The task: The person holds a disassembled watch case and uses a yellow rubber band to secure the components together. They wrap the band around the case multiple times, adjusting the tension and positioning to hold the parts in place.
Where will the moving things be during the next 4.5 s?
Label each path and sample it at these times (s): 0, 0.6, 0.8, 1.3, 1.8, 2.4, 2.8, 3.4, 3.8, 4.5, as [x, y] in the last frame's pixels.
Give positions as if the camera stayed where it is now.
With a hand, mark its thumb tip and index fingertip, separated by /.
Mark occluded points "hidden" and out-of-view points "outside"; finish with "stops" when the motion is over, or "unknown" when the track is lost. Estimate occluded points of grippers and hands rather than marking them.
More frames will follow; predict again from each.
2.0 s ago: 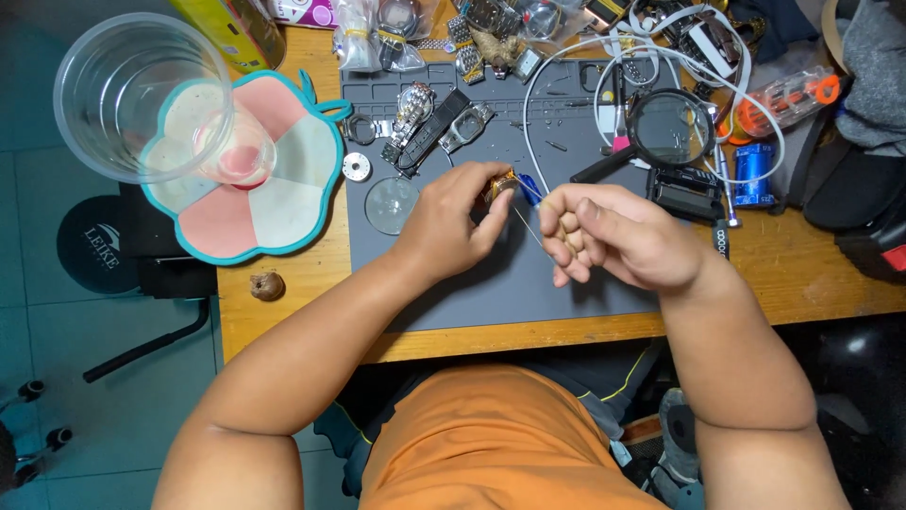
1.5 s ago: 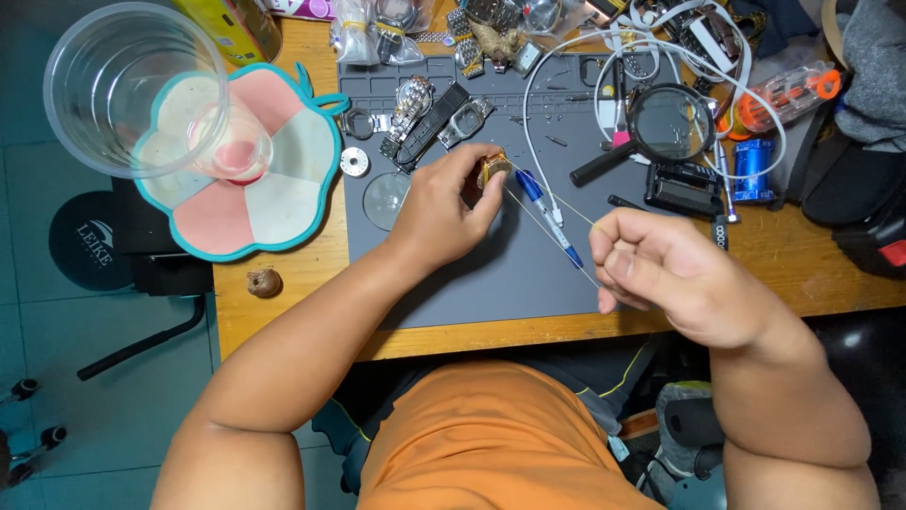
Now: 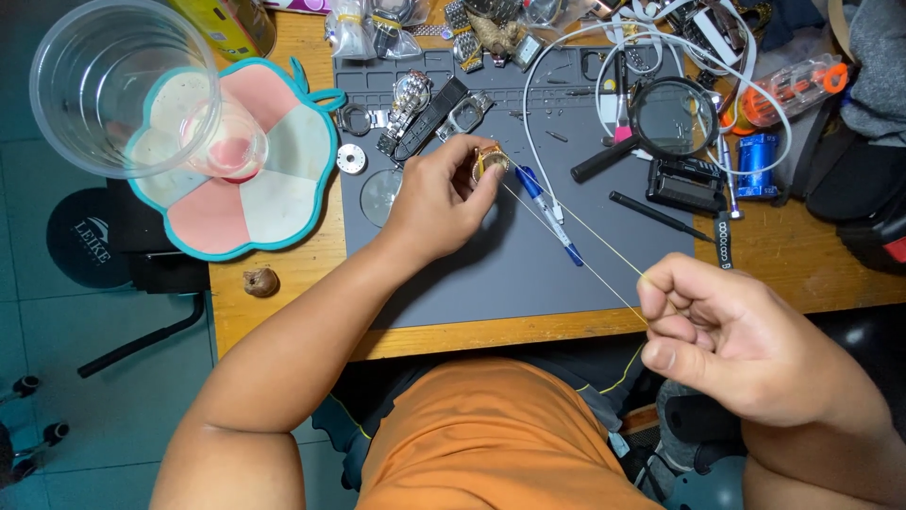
gold watch case: [487, 163] [487, 163] [489, 172] [496, 195] [498, 204] [502, 211] [494, 206] stops
yellow rubber band: [578, 238] [578, 244] [576, 244] [589, 263] [582, 252] [571, 248] [571, 248] [567, 244] [568, 239] [564, 235]
left hand: [498, 170]/[497, 159] [497, 171]/[496, 156] [498, 177]/[498, 163] [505, 202]/[503, 199] [508, 211]/[514, 199] [498, 214]/[523, 211] [490, 214]/[520, 208] [507, 217]/[522, 193] [505, 208]/[524, 180] [501, 213]/[512, 192]
right hand: [643, 349]/[654, 329] [648, 370]/[666, 346] [642, 399]/[646, 345] [637, 388]/[634, 342] [629, 374]/[627, 332] [598, 367]/[597, 321] [610, 362]/[608, 324] [599, 356]/[606, 320] [601, 355]/[605, 311] [598, 358]/[607, 303]

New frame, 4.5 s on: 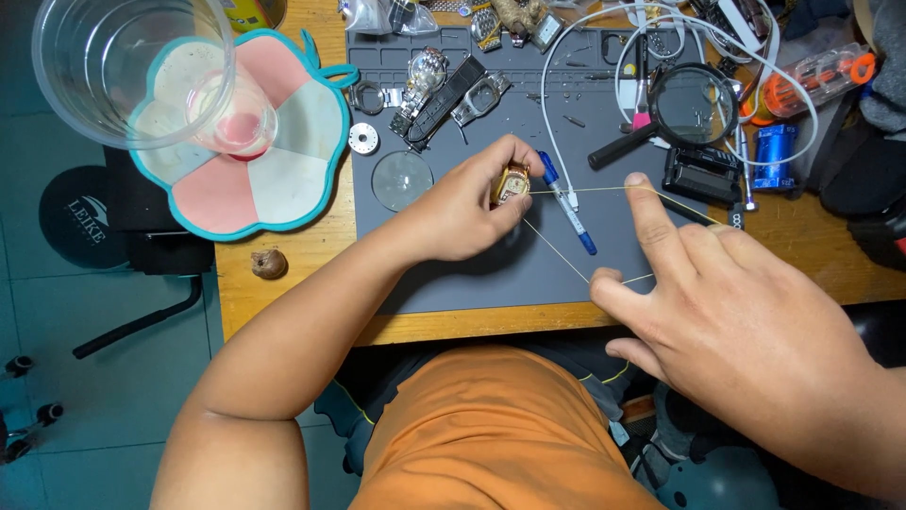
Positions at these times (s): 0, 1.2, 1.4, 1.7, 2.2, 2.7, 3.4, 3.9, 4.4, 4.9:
gold watch case: [512, 186] [516, 186] [521, 209] [526, 241] [513, 225] [519, 253] [503, 167] [499, 161] [499, 174] [510, 201]
yellow rubber band: [592, 222] [595, 232] [600, 222] [583, 224] [562, 250] [565, 247] [518, 238] [505, 229] [553, 216] [588, 255]
left hand: [525, 198]/[537, 177] [528, 201]/[534, 181] [530, 227]/[547, 203] [534, 260]/[588, 172] [526, 254]/[584, 153] [531, 284]/[596, 181] [518, 185]/[548, 123] [506, 175]/[540, 127] [502, 188]/[556, 151] [512, 224]/[524, 207]
right hand: [622, 348]/[637, 292] [638, 372]/[658, 330] [628, 351]/[653, 297] [616, 346]/[640, 276] [602, 331]/[613, 273] [594, 316]/[614, 262] [509, 348]/[535, 299] [488, 329]/[498, 290] [566, 292]/[597, 258] [649, 348]/[662, 317]

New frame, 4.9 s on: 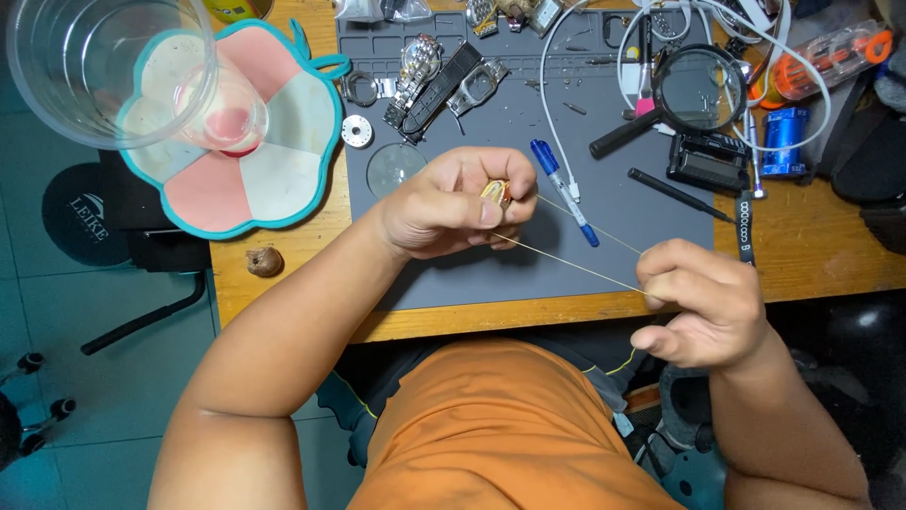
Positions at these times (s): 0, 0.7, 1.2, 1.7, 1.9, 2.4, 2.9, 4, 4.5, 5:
gold watch case: [495, 194] [511, 190] [514, 191] [519, 196] [521, 199] [526, 208] [528, 203] [512, 184] [501, 166] [504, 164]
yellow rubber band: [578, 248] [582, 237] [584, 227] [590, 227] [566, 234] [537, 238] [576, 204] [574, 197] stops
left hand: [498, 217]/[511, 199] [521, 217]/[527, 197] [523, 211]/[540, 191] [533, 213]/[567, 210] [533, 216]/[567, 214] [537, 226]/[578, 196] [543, 226]/[573, 190] [527, 203]/[552, 158] [516, 182]/[531, 138] [518, 184]/[526, 137]
right hand: [640, 342]/[656, 310] [864, 255]/[678, 240] [850, 237]/[669, 207] [836, 351]/[679, 221] [767, 400]/[671, 232] [683, 401]/[647, 219] [762, 215]/[627, 127] [758, 209]/[634, 135] [782, 189]/[636, 137] [793, 195]/[642, 140]

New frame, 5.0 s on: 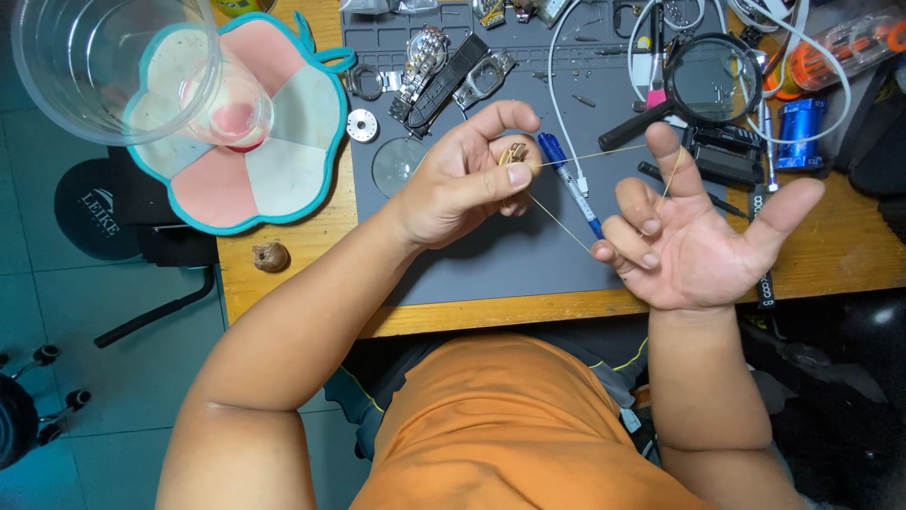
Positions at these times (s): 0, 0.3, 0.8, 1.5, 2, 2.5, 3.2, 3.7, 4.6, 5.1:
gold watch case: [512, 156] [517, 158] [533, 204] [522, 184] [498, 152] [498, 149] [516, 172] [531, 168] [525, 245] [519, 218]
yellow rubber band: [589, 184] [601, 185] [574, 204] [534, 212] [521, 183] [535, 158] [579, 168] [594, 166] [558, 253] [534, 241]
left hand: [527, 176]/[535, 128] [535, 178]/[546, 150] [558, 224]/[569, 166] [546, 194]/[549, 138] [525, 153]/[515, 112] [529, 156]/[515, 105] [549, 182]/[548, 170] [527, 177]/[558, 151] [517, 256]/[559, 259] [518, 227]/[562, 176]
right hand: [814, 186]/[655, 130] [840, 185]/[665, 135] [750, 204]/[584, 157] [544, 319]/[501, 231] [621, 220]/[515, 180] [696, 196]/[547, 156] [788, 173]/[606, 177] [812, 163]/[619, 172] [572, 286]/[604, 308] [577, 324]/[538, 269]

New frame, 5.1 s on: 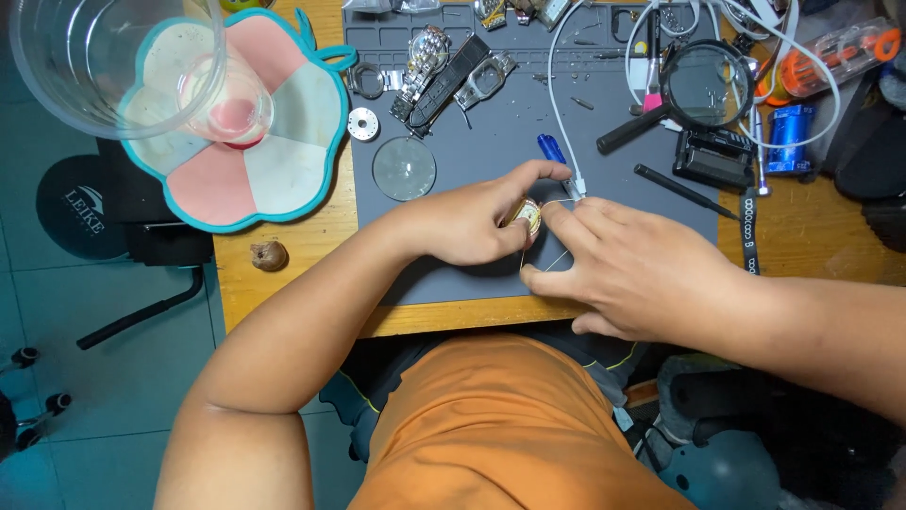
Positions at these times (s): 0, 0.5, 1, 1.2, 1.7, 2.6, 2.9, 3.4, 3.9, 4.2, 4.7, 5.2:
gold watch case: [525, 218] [527, 216] [526, 213] [525, 213] [522, 208] [526, 175] [521, 177] [517, 192] [524, 195] [521, 193] stops
yellow rubber band: [539, 241] [544, 236] [542, 238] [542, 237] [537, 238] [519, 218] [517, 217] [534, 221] [562, 244] [560, 244] [556, 233] [565, 222]
left hand: [524, 226]/[568, 177] [525, 220]/[567, 191] [524, 221]/[574, 190] [520, 215]/[575, 168] [514, 217]/[586, 166] [530, 172]/[553, 151] [520, 171]/[558, 140] [515, 188]/[569, 169] [551, 217]/[582, 198] [551, 211]/[577, 200] [562, 208]/[559, 192] [552, 211]/[550, 199]
right hand: [581, 323]/[543, 268] [583, 335]/[533, 261] [594, 343]/[536, 266] [594, 339]/[536, 262] [577, 354]/[531, 270] [512, 347]/[511, 259] [515, 313]/[520, 248] [544, 291]/[555, 242] [609, 352]/[592, 285] [607, 329]/[588, 274] [560, 318]/[579, 266] [639, 264]/[594, 249]

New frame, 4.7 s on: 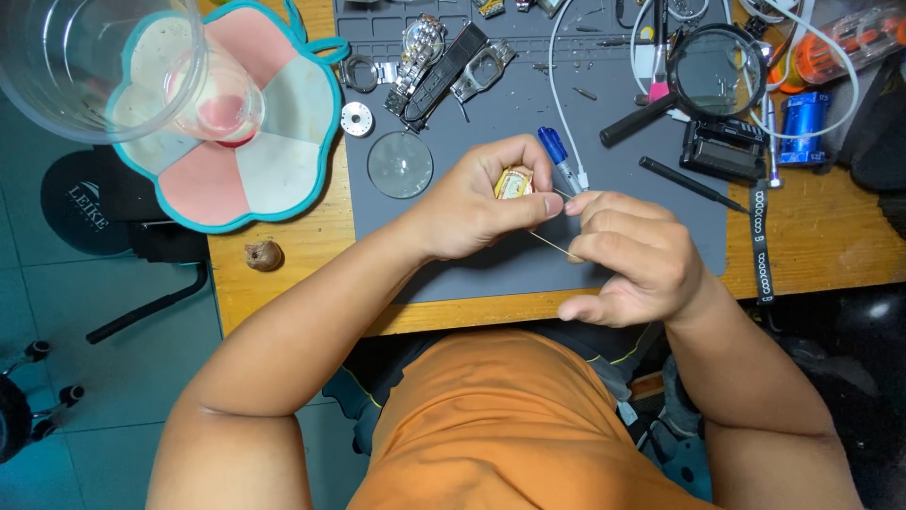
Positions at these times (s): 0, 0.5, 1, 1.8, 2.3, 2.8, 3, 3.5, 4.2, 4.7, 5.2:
gold watch case: [514, 184] [509, 185] [518, 190] [532, 203] [545, 200] [540, 178] [539, 175] [535, 172] [531, 165] [515, 158] [510, 153]
yellow rubber band: [549, 231] [559, 219] [562, 191] [568, 193] [574, 188] [567, 164] [565, 159] [560, 155] [558, 153] [564, 149] [525, 146]
left hand: [557, 204]/[553, 187] [546, 208]/[545, 195] [549, 205]/[552, 175] [537, 216]/[589, 164] [553, 200]/[577, 175] [547, 168]/[552, 149] [543, 164]/[551, 146] [535, 155]/[540, 136] [536, 153]/[533, 136] [537, 157]/[538, 154] [531, 149]/[534, 145]
right hand: [553, 320]/[574, 264] [633, 265]/[589, 246] [674, 153]/[587, 191] [715, 213]/[547, 188] [702, 227]/[557, 184] [693, 195]/[552, 156] [691, 195]/[550, 151] [671, 196]/[545, 144] [662, 195]/[544, 142] [573, 176]/[563, 159] [546, 153]/[545, 156]

